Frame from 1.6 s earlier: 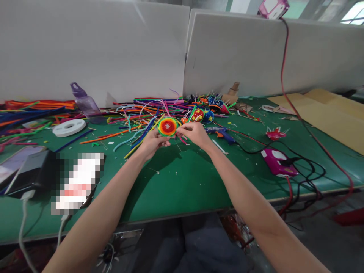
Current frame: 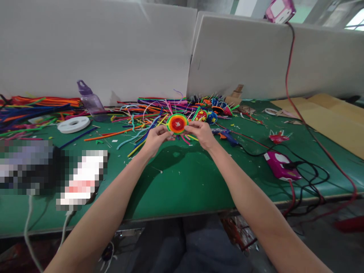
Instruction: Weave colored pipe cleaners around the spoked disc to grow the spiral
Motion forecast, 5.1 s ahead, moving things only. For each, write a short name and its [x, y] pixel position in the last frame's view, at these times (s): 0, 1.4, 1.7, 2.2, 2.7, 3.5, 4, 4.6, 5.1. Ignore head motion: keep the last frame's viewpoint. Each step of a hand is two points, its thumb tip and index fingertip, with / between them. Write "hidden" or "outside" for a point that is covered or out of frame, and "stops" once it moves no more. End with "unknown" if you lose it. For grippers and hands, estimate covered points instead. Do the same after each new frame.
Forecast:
left hand: [176, 133]/[170, 133] [174, 132]/[168, 136] [174, 129]/[171, 132] [174, 127]/[172, 128] [167, 122]/[166, 125] [170, 125]/[168, 126] [177, 130]/[173, 130] stops
right hand: [183, 127]/[184, 128] [181, 129]/[182, 129] [179, 131]/[179, 129] [178, 130]/[177, 127] [179, 129]/[179, 126] [178, 128]/[179, 125] [175, 128]/[177, 113] stops

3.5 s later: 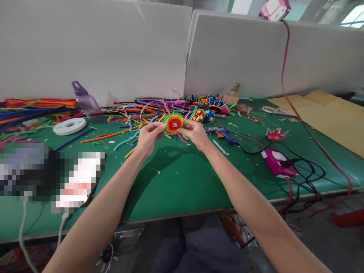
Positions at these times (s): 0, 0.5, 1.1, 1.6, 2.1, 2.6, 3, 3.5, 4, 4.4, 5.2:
rainbow woven pipe-cleaner disc with white spokes: [174, 124] [177, 124] [178, 124] [178, 124] [177, 125] [176, 129] [177, 131] [178, 130] [177, 127] [168, 120] [170, 123]
left hand: [166, 125]/[165, 127] [174, 130]/[170, 130] [174, 133]/[171, 131] [173, 133]/[169, 130] [171, 128]/[170, 129] [169, 127]/[169, 128] [170, 127]/[170, 128] [170, 127]/[170, 129] [174, 128]/[171, 131] [162, 121]/[161, 124] [175, 132]/[172, 130]
right hand: [175, 128]/[176, 125] [171, 128]/[173, 113] [174, 129]/[174, 116] [174, 128]/[175, 115] [174, 126]/[175, 115] [169, 137]/[165, 118] [171, 136]/[165, 126] [171, 136]/[168, 113] [176, 127]/[173, 111] [176, 127]/[176, 126] [175, 128]/[179, 136]

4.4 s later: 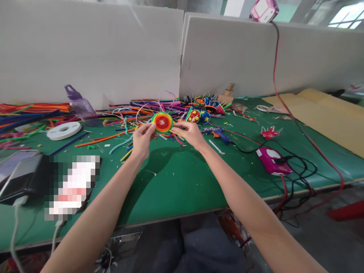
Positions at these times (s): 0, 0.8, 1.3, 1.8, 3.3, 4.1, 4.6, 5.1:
rainbow woven pipe-cleaner disc with white spokes: [163, 122] [165, 125] [162, 123] [163, 124] [161, 123] [169, 128] [172, 128] [169, 126]
left hand: [157, 124]/[157, 126] [170, 134]/[167, 131] [167, 131]/[165, 129] [168, 132]/[165, 130] [168, 131]/[164, 130] [165, 130]/[166, 131] [168, 133]/[169, 134] [164, 130]/[161, 127]
right hand: [171, 128]/[172, 128] [170, 130]/[175, 137] [173, 130]/[173, 130] [174, 130]/[172, 133] [172, 131]/[170, 131] [172, 129]/[168, 128] [169, 131]/[165, 131] [169, 131]/[167, 131]

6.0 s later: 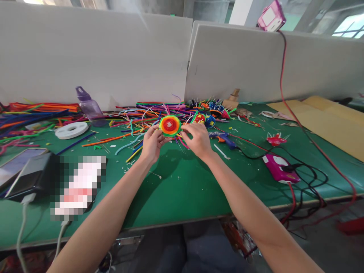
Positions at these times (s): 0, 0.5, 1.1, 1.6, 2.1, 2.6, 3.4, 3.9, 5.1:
left hand: [163, 131]/[160, 127] [173, 131]/[172, 130] [171, 130]/[170, 131] [173, 131]/[171, 129] [173, 130]/[170, 128] [175, 131]/[169, 129] [173, 130]/[168, 129] [172, 134]/[166, 137] [169, 132]/[168, 130]
right hand: [182, 131]/[179, 130] [184, 131]/[180, 131] [181, 131]/[180, 133] [180, 132]/[182, 134] [179, 131]/[180, 131] [180, 132]/[184, 135] [178, 128]/[184, 133] [181, 131]/[182, 134] [181, 136]/[188, 140]

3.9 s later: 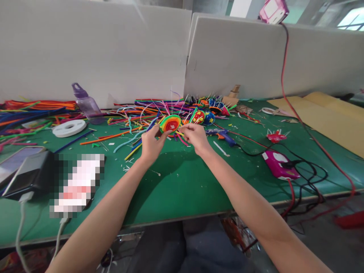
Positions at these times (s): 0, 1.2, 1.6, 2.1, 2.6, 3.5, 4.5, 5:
left hand: [171, 131]/[164, 135] [168, 129]/[166, 127] [169, 130]/[165, 128] [169, 131]/[169, 129] [165, 127]/[165, 126] [164, 127]/[164, 128] [168, 132]/[160, 136] [166, 126]/[165, 126]
right hand: [180, 128]/[181, 131] [180, 133]/[186, 137] [178, 128]/[182, 132] [178, 135]/[184, 138] [177, 129]/[184, 135] [177, 129]/[175, 131] [179, 130]/[181, 134] [176, 139]/[178, 139]

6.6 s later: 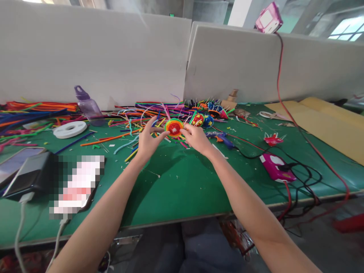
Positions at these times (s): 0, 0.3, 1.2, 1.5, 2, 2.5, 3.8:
left hand: [168, 132]/[159, 117] [170, 129]/[166, 121] [172, 134]/[168, 127] [172, 134]/[168, 128] [172, 135]/[170, 128] [173, 134]/[169, 128] [173, 136]/[169, 131]
right hand: [180, 130]/[187, 136] [180, 129]/[178, 127] [177, 133]/[177, 136] [175, 135]/[177, 139] [176, 137]/[178, 139] [176, 134]/[179, 136] [178, 138]/[178, 138]

